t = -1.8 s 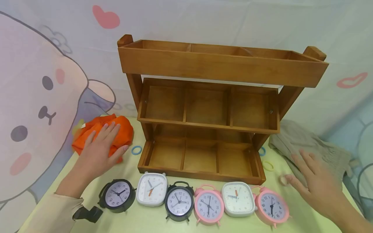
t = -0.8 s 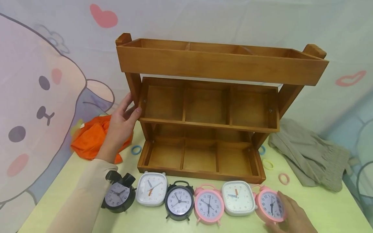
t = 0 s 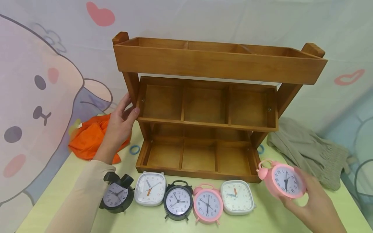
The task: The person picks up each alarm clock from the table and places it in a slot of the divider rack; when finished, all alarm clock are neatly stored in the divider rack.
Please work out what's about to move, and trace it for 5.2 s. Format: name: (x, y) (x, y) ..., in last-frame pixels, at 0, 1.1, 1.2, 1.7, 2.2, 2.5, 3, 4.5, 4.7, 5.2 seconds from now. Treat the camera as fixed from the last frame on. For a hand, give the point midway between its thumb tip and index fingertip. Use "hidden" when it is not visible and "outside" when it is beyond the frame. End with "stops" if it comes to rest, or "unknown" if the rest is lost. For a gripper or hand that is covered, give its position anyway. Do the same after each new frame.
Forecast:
pink round alarm clock: (285, 181) (237, 159) stops
white square alarm clock: (237, 197) (237, 197) (237, 197) (237, 197) (237, 197) (237, 198) (239, 201) (196, 155) stops
right hand: (277, 179) (235, 157) (237, 156) (254, 163) (237, 194) (234, 192) (237, 197) (197, 153) (199, 153) (209, 148)

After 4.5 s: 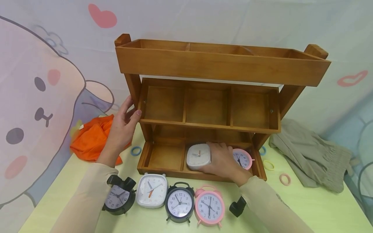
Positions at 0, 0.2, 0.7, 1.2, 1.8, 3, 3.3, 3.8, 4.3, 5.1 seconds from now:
pink round alarm clock: (209, 208) (209, 208) (209, 208) (209, 208) (210, 208) (208, 165) (181, 152) (162, 151) (161, 157) (162, 157)
right hand: (199, 155) (201, 154) (210, 149) (216, 180) (208, 198) (206, 163) (180, 151) (160, 149) (161, 155) (169, 147)

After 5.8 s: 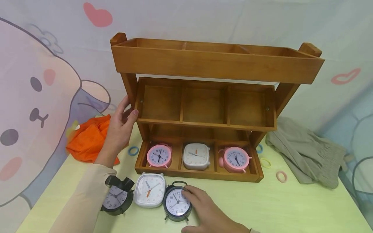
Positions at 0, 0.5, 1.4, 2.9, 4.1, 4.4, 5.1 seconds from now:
black round alarm clock: (177, 202) (177, 202) (227, 142) (249, 108) stops
right hand: (180, 202) (178, 197) (227, 144) (251, 113) (159, 182) (153, 186) (157, 190)

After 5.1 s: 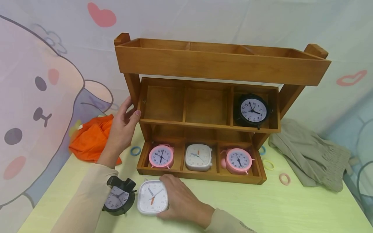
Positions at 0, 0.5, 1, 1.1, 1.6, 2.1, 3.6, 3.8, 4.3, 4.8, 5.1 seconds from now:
white square alarm clock: (153, 197) (167, 176) (204, 113) (207, 107) stops
black round alarm clock: (118, 198) (118, 198) (118, 198) (118, 198) (118, 198) (118, 198) (116, 197) (115, 197) (127, 196) (166, 169) (172, 125)
right hand: (159, 191) (173, 173) (207, 117) (210, 110) (208, 109) (206, 115) (124, 192) (119, 193) (132, 191) (167, 166) (174, 126)

